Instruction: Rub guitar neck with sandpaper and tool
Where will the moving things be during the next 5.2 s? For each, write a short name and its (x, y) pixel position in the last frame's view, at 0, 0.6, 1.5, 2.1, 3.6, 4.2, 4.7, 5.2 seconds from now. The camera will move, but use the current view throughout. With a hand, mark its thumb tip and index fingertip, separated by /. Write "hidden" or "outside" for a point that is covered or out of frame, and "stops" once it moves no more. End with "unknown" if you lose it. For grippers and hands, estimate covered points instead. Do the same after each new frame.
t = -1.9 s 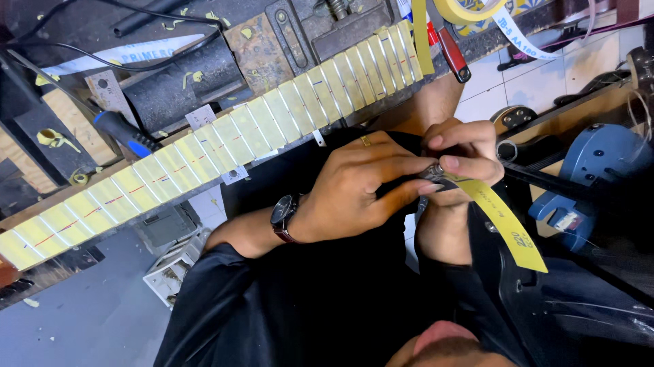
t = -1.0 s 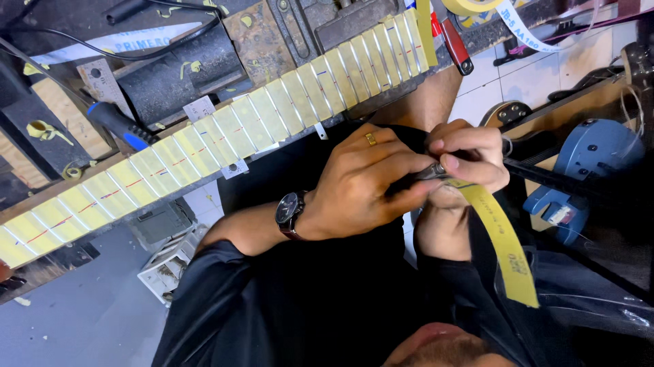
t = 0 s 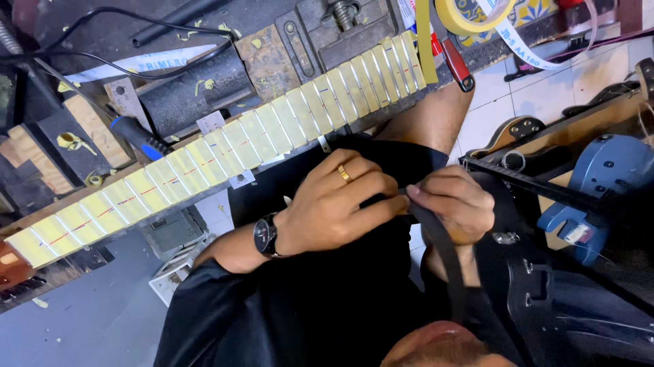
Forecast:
yellow-backed sandpaper strip: (443, 245) (424, 236) (397, 200) (308, 136) (366, 203) (371, 208) (322, 175) (367, 191)
small metal fret tool: (405, 196) (399, 162) (390, 107) (365, 49) (386, 110) (388, 114) (389, 117) (390, 119)
left hand: (403, 202)/(400, 201) (385, 190)/(376, 195) (327, 117)/(303, 91) (312, 112)/(306, 87) (337, 118)/(304, 83) (336, 124)/(305, 86) (320, 123)/(303, 89) (338, 128)/(305, 90)
right hand: (405, 195)/(411, 193) (376, 191)/(380, 192) (386, 108)/(394, 113) (368, 61)/(374, 56) (398, 108)/(390, 115) (391, 116)/(390, 116) (384, 95)/(381, 94) (389, 123)/(396, 120)

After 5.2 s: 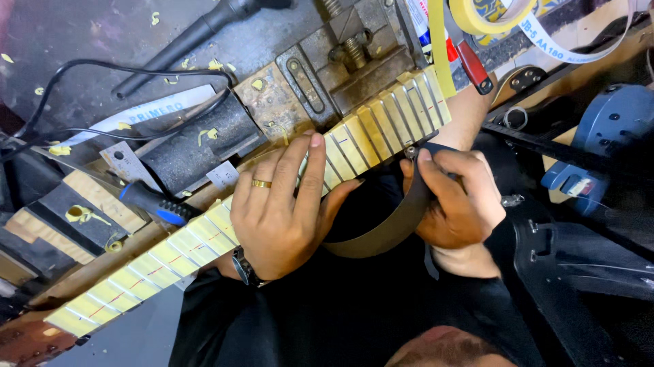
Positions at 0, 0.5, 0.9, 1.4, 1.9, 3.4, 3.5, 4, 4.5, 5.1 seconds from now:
yellow-backed sandpaper strip: (393, 230) (358, 182) (397, 243) (370, 202) (332, 145) (390, 227) (391, 251) (453, 293) (472, 314) (461, 300)
small metal fret tool: (411, 152) (383, 96) (407, 151) (392, 115) (375, 75) hidden (412, 182) (401, 229) (402, 275) (398, 255)
left hand: (361, 177)/(320, 141) (327, 172)/(320, 139) (359, 181)/(319, 141) (340, 186)/(318, 144) (355, 191)/(320, 144) (359, 183)/(324, 148) (364, 182)/(326, 149) (392, 256)/(383, 233) (407, 285)/(403, 267) (403, 266)/(401, 252)
right hand: (409, 155)/(418, 153) (389, 123)/(390, 104) (406, 151)/(413, 149) (401, 126)/(397, 121) (387, 98)/(377, 90) (407, 161)/(409, 157) (412, 183)/(418, 179) (399, 227)/(408, 224) (396, 279)/(401, 264) (400, 260)/(401, 248)

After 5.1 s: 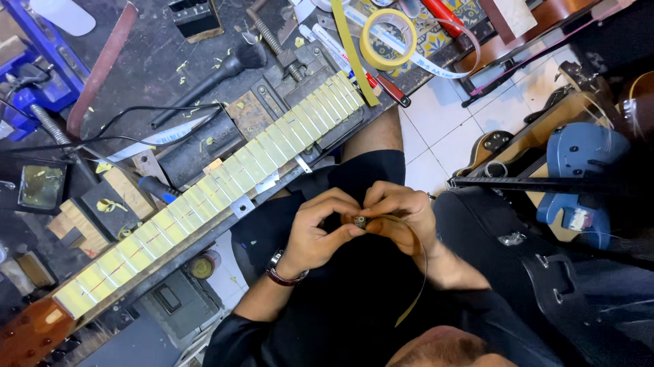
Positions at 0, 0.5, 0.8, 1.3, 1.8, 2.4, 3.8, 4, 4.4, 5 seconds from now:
yellow-backed sandpaper strip: (423, 255) (388, 236) (389, 240) (409, 258) (418, 256) (421, 249) (421, 237) (408, 232) (411, 215) (409, 208)
small metal fret tool: (360, 221) (331, 204) (331, 207) (345, 210) (352, 217) (365, 198) (363, 203) (355, 198) (346, 209) (334, 212)
left hand: (364, 227)/(362, 218) (331, 207)/(330, 203) (331, 208)/(333, 200) (345, 213)/(350, 208) (354, 218)/(358, 214) (369, 202)/(361, 191) (368, 212)/(361, 198) (357, 205)/(349, 190) (339, 218)/(336, 203) (338, 219)/(331, 205)
right hand: (363, 227)/(363, 216) (339, 210)/(337, 198) (340, 210)/(339, 202) (347, 223)/(348, 205) (354, 220)/(354, 212) (362, 202)/(370, 188) (363, 208)/(370, 198) (351, 204)/(363, 185) (351, 218)/(360, 179) (340, 211)/(349, 202)

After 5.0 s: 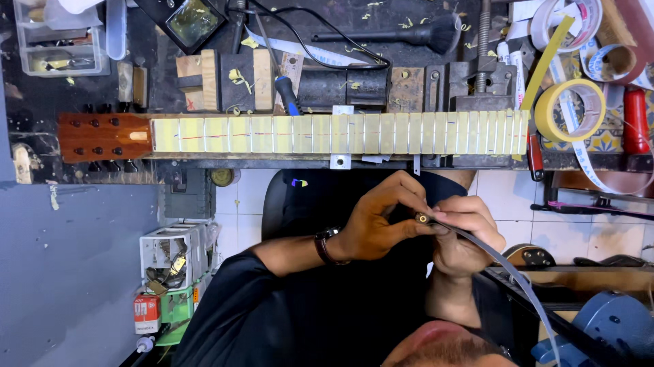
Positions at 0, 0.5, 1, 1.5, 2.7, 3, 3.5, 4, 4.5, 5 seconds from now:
yellow-backed sandpaper strip: (506, 267) (446, 261) (445, 268) (461, 263) (474, 233) (449, 209) (440, 147) (432, 121) (447, 171) (441, 198)
small metal fret tool: (423, 218) (430, 219) hidden hidden (483, 161) (483, 156) (488, 108) (480, 96) (481, 124) (482, 152)
left hand: (430, 228)/(431, 212) (430, 217)/(424, 214) (431, 220)/(425, 220) (448, 215)/(433, 218) (440, 157)/(422, 117) (447, 148)/(425, 115) (428, 121)/(425, 112) (438, 135)/(422, 116) (428, 124)/(426, 112) (446, 148)/(423, 111)
right hand: (428, 222)/(435, 219) (435, 224)/(432, 220) (432, 226)/(429, 219) (444, 211)/(434, 210) (482, 160)/(487, 160) (482, 154)/(491, 155) (497, 127)/(492, 111) (488, 128)/(487, 101) (486, 132)/(489, 128) (485, 152)/(486, 151)

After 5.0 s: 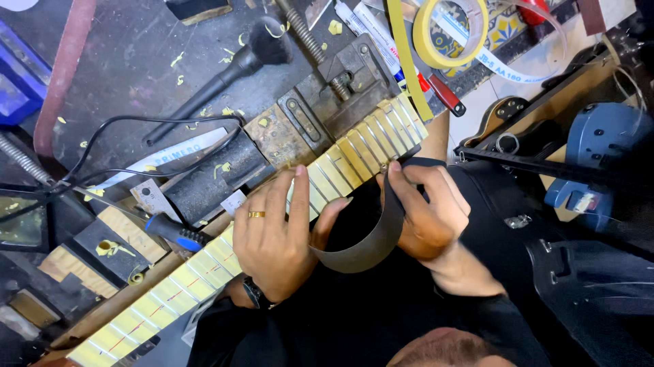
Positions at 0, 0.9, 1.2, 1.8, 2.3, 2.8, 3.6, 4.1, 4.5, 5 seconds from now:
yellow-backed sandpaper strip: (376, 243) (325, 176) (358, 220) (344, 201) (314, 165) (361, 232) (332, 210) (377, 249) (387, 251) (311, 195)
small metal fret tool: (385, 167) (352, 119) (352, 118) (351, 116) (350, 114) (383, 162) (386, 171) (388, 176) (390, 175) (356, 126)
left hand: (347, 201)/(303, 171) (334, 203)/(304, 176) (336, 203)/(305, 172) (341, 202)/(306, 175) (349, 200)/(307, 183) (350, 201)/(308, 173) (353, 200)/(308, 177) (350, 204)/(307, 175) (350, 202)/(308, 175) (328, 201)/(307, 180)
right hand: (389, 164)/(388, 166) (377, 137)/(359, 123) (383, 158)/(380, 149) (379, 148)/(371, 141) (375, 136)/(359, 119) (382, 158)/(384, 157) (377, 145)/(369, 136) (390, 174)/(392, 176) (390, 178)/(396, 172) (384, 146)/(365, 134)

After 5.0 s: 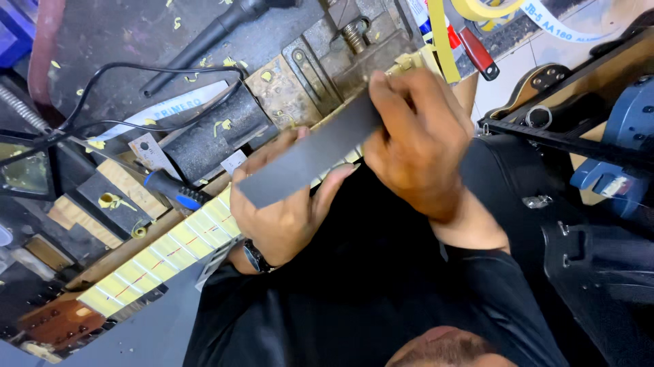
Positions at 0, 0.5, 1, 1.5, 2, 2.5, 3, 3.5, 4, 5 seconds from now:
yellow-backed sandpaper strip: (312, 155) (420, 266) (416, 283) (433, 297) (432, 285) (476, 226) (475, 265) (473, 288) (475, 281) (458, 284)
small metal fret tool: (366, 79) (413, 194) (398, 216) (395, 239) (380, 253) (369, 241) (370, 237) (389, 213) (400, 208) (404, 223)
left hand: (330, 163)/(308, 139) (356, 158)/(307, 129) (350, 156)/(304, 127) (377, 266)/(373, 238) (385, 264)/(383, 248) (371, 249)/(372, 239) (373, 242)/(374, 239) (387, 226)/(391, 220) (398, 227)/(393, 210) (412, 242)/(407, 224)
right hand: (396, 104)/(375, 87) (408, 195)/(418, 191) (394, 219)/(403, 213) (387, 237)/(395, 229) (380, 260)/(377, 243) (388, 238)/(367, 229) (373, 258)/(377, 225) (381, 217)/(394, 200) (386, 205)/(411, 193) (399, 223)/(404, 216)

